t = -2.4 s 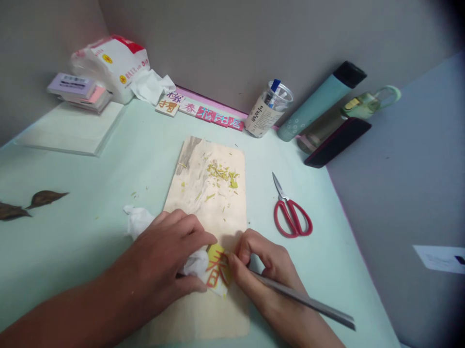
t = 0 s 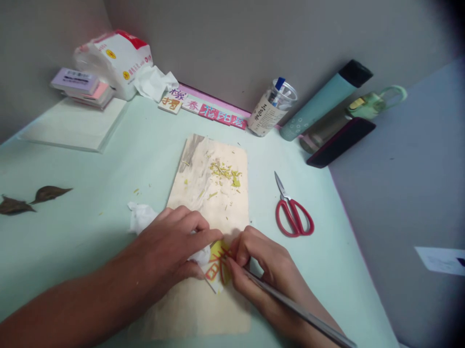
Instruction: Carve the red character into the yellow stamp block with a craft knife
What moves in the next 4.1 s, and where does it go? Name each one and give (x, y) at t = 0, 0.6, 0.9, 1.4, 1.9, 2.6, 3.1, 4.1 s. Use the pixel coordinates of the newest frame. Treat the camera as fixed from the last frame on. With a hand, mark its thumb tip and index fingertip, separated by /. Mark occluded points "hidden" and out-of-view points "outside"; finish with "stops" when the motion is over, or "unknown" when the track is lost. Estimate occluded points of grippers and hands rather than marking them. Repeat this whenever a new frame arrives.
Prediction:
yellow stamp block with red character: (218, 265) (217, 265) (218, 264) (218, 261) (219, 257) (220, 252) stops
silver craft knife: (288, 303) (289, 291) (290, 301) (290, 304) (284, 289) (285, 295) (285, 288) (288, 290)
left hand: (199, 267)/(222, 244) (203, 266)/(222, 246) (211, 269)/(220, 249) (203, 265)/(216, 246) (199, 252)/(197, 256) (203, 252)/(225, 229) (202, 253)/(221, 229) (203, 256)/(221, 231)
right hand: (234, 260)/(248, 277) (232, 256)/(250, 274) (231, 257)/(247, 276) (229, 256)/(246, 276) (229, 250)/(244, 272) stops

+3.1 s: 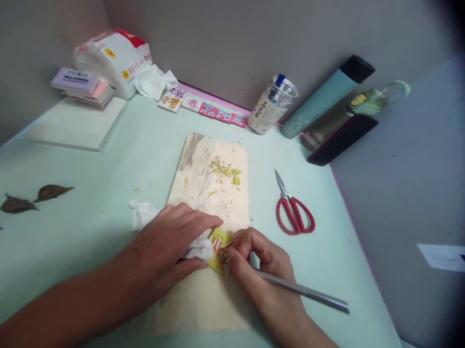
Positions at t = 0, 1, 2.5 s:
silver craft knife: (285, 284) (288, 286) (283, 304)
right hand: (228, 248)/(244, 269) (230, 248)/(247, 271) (228, 260)/(245, 281)

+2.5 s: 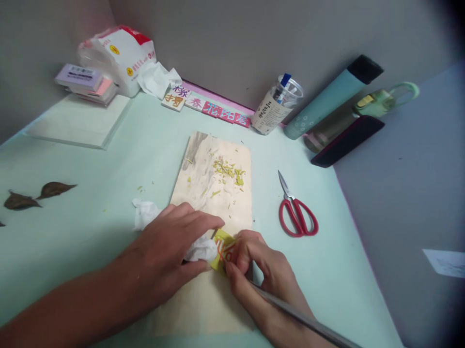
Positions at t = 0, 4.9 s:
silver craft knife: (289, 309) (288, 293)
crumpled white tissue: (148, 216) (109, 246)
left hand: (205, 254)/(223, 230) (173, 278)/(209, 236)

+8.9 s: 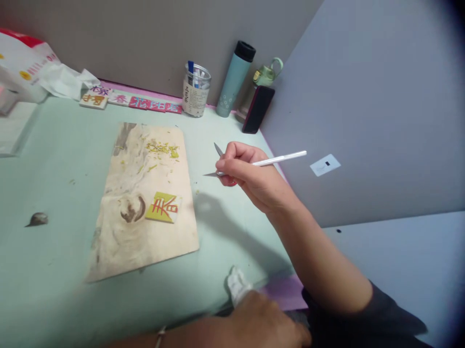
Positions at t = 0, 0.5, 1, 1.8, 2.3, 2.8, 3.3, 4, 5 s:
silver craft knife: (256, 164) (259, 174) (206, 179) (209, 185) (202, 192) (196, 197) (193, 204) (190, 206) (196, 204)
crumpled white tissue: (238, 285) hidden hidden (71, 211) (74, 217) stops
right hand: (214, 163)/(234, 171) (205, 173)/(232, 183) (178, 184)/(184, 184) (181, 187)/(187, 192) (171, 193)/(180, 201) (164, 200)/(166, 201) (167, 201)/(172, 209) (165, 205)/(168, 210) (166, 201)/(173, 211)

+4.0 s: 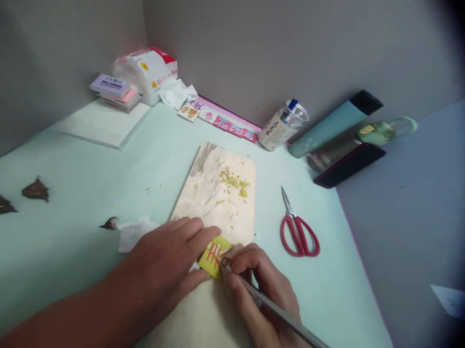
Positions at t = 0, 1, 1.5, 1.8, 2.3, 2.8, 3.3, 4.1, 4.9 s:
yellow stamp block with red character: (216, 256) (217, 257) (217, 257) (219, 257) (216, 269) (218, 271) (217, 269) (217, 270) (225, 266)
silver craft knife: (272, 306) (283, 309) (277, 314) (302, 309) (300, 308) (279, 314) (254, 316) (256, 314) (296, 318)
left hand: (199, 259)/(220, 238) (200, 260)/(218, 234) (198, 257)/(217, 236) (196, 254)/(221, 237) (199, 273)/(219, 253) (200, 274)/(220, 256) (201, 272)/(218, 258) (201, 272)/(218, 259) (197, 270)/(211, 255)
right hand: (232, 273)/(235, 288) (235, 270)/(239, 290) (234, 277)/(237, 296) (247, 271)/(251, 290) (247, 275)/(249, 283) (234, 282)/(238, 295) (232, 283)/(227, 299) (238, 279)/(233, 299) (238, 273)/(248, 298)

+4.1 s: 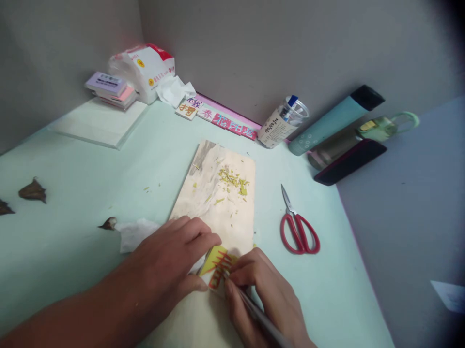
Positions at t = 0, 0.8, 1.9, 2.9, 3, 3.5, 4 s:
silver craft knife: (256, 312) (296, 315) (286, 326) (279, 333) (278, 334) (275, 337) (275, 337)
crumpled white tissue: (137, 235) (140, 232) (155, 225) stops
left hand: (201, 271)/(218, 258) (197, 268)/(211, 254) (208, 265)/(240, 252) (207, 262)/(238, 258) (206, 261)/(236, 259) (204, 261)/(234, 253) (205, 263)/(235, 259)
right hand: (237, 277)/(232, 298) (238, 271)/(248, 296) (236, 269)/(253, 298) (231, 278)/(252, 305) (232, 280)/(253, 307) (232, 287)/(253, 312) (232, 292)/(254, 313)

